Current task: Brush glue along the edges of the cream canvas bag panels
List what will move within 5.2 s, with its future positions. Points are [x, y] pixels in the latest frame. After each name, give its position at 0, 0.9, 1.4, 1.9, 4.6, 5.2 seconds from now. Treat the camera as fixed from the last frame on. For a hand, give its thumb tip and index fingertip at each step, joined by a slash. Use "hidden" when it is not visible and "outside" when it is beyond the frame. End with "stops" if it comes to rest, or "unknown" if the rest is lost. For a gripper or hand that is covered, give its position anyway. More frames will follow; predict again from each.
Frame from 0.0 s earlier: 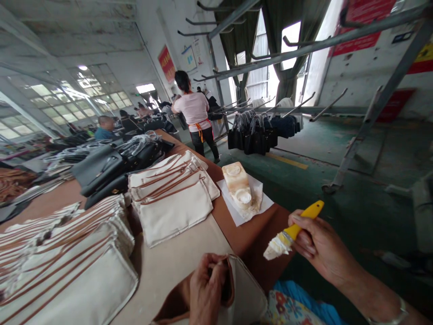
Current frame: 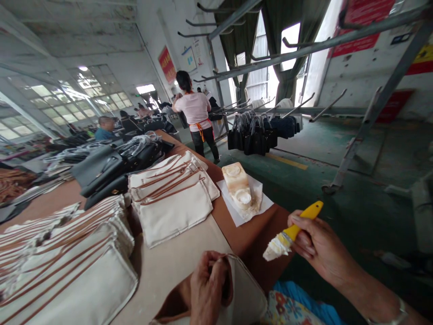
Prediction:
yellow-handled glue brush: [292, 232] [282, 209] [263, 225] [246, 236] [252, 190] [257, 203]
cream canvas bag panel: [220, 298] [231, 269] [227, 287] [227, 297] [196, 259] [205, 274]
left hand: [221, 255]/[221, 261] [223, 250]/[224, 254] [225, 260]/[227, 260] [227, 263]/[231, 259] [183, 244]/[178, 248] [195, 247]/[193, 254]
right hand: [293, 217]/[294, 227] [284, 198]/[286, 207] [262, 213]/[263, 221] [240, 229]/[242, 236] [249, 190]/[248, 192] [254, 206]/[249, 205]

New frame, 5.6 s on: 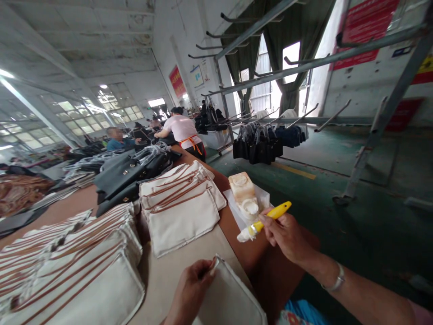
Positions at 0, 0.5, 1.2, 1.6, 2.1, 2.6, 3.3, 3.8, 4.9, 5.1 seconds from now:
yellow-handled glue brush: [262, 223] [250, 244] [255, 246] [252, 248] [267, 244] [271, 242] [287, 228] [296, 241] [335, 258] [330, 250]
cream canvas bag panel: [220, 302] [233, 318] outside outside outside [76, 314] [99, 310] stops
cream canvas bag panel: [183, 221] [183, 221] [183, 221] [183, 221] [183, 221] [183, 221] [188, 219] [182, 248] outside [217, 316]
left hand: [218, 266]/[218, 272] [231, 282]/[232, 285] [246, 297]/[236, 302] [245, 294]/[237, 302] [172, 312]/outside [119, 256]/[119, 250] [198, 198]/[198, 199] [174, 225]/[174, 227] [228, 292]/[236, 288] [234, 276]/[241, 271]
right hand: [261, 217]/[261, 222] [246, 236]/[251, 243] [250, 232]/[255, 240] [250, 232]/[255, 238] [263, 233]/[278, 250] [268, 227]/[274, 242] [286, 215]/[293, 235] [296, 225]/[307, 251] [336, 238]/[335, 248] [331, 230]/[330, 240]

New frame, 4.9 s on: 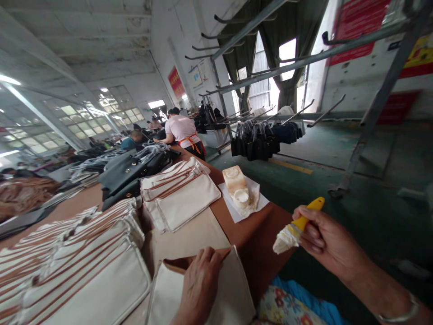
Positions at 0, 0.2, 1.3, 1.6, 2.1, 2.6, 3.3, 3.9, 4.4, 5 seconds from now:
yellow-handled glue brush: [298, 227] [295, 222] [255, 228] [250, 233] [248, 238] [252, 245] [321, 198] [277, 219] [249, 187] [252, 198]
cream canvas bag panel: [200, 289] [207, 282] [206, 280] [206, 282] [206, 290] [208, 299] [188, 258] [210, 277] [221, 258] [223, 260]
left hand: [216, 264]/[223, 262] [223, 253]/[230, 250] [226, 268]/[232, 268] [230, 271]/[235, 272] [233, 281]/[233, 287] [229, 280]/[229, 282] [121, 260]/[155, 245] [197, 253]/[196, 261] [205, 246]/[202, 254] [205, 246]/[207, 254]
right hand: [299, 211]/[298, 219] [298, 206]/[296, 214] [252, 220]/[255, 230] [250, 223]/[252, 233] [245, 226]/[249, 235] [247, 229]/[251, 240] [321, 188]/[327, 201] [278, 208]/[278, 217] [245, 187]/[245, 190] [248, 199]/[246, 201]

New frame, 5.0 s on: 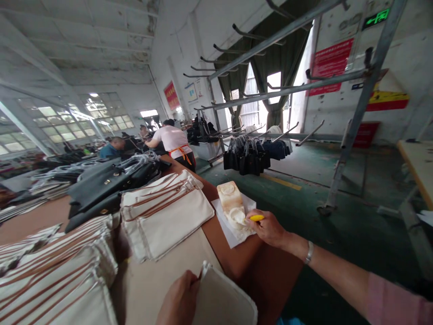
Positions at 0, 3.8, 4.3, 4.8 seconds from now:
cream canvas bag panel: [220, 301] [75, 319] stops
cream canvas bag panel: [177, 222] [177, 222] [186, 210] [177, 260]
left hand: [198, 281]/[199, 292] [173, 209]/[171, 205] [187, 199]/[186, 199] [172, 222]/[172, 227]

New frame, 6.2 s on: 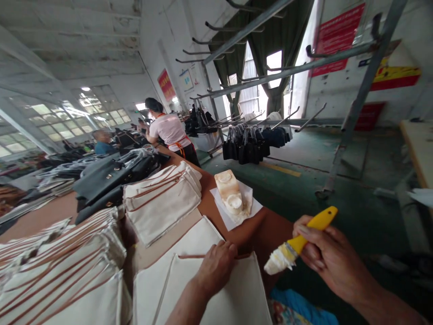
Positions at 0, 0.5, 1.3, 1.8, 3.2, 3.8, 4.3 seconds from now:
yellow-handled glue brush: [300, 242] [296, 230] [261, 247] [257, 244] [323, 202] [247, 241] [226, 244]
cream canvas bag panel: [213, 293] [215, 292] [213, 306] [213, 311] outside [197, 311] [213, 318]
left hand: [233, 261]/[237, 259] [240, 259]/[244, 250] [235, 276]/[234, 279] [234, 283]/[235, 293] [48, 265]/[118, 274] [191, 277]/[187, 286] [213, 289]/[218, 291]
right hand: [299, 225]/[298, 236] [298, 216]/[298, 224] [258, 235]/[260, 247] [255, 233]/[256, 244] [324, 188]/[330, 199] [246, 227]/[251, 237] [220, 235]/[225, 240]

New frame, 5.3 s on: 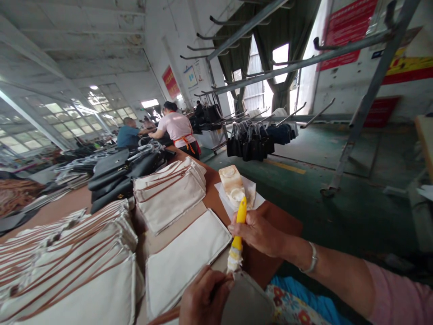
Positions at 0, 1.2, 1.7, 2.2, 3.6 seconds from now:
yellow-handled glue brush: [238, 235] [258, 227] [258, 226] [258, 226] [244, 193]
cream canvas bag panel: [233, 305] outside outside [84, 315] [123, 222]
cream canvas bag panel: [186, 260] [186, 260] [186, 260] [186, 260] [210, 235]
left hand: [231, 281]/[229, 286] [99, 294]/[85, 315] [107, 279]/[103, 283] [87, 286]/[81, 295] [201, 219]/[201, 226]
right hand: [230, 226]/[237, 232] [254, 215]/[268, 234] unknown

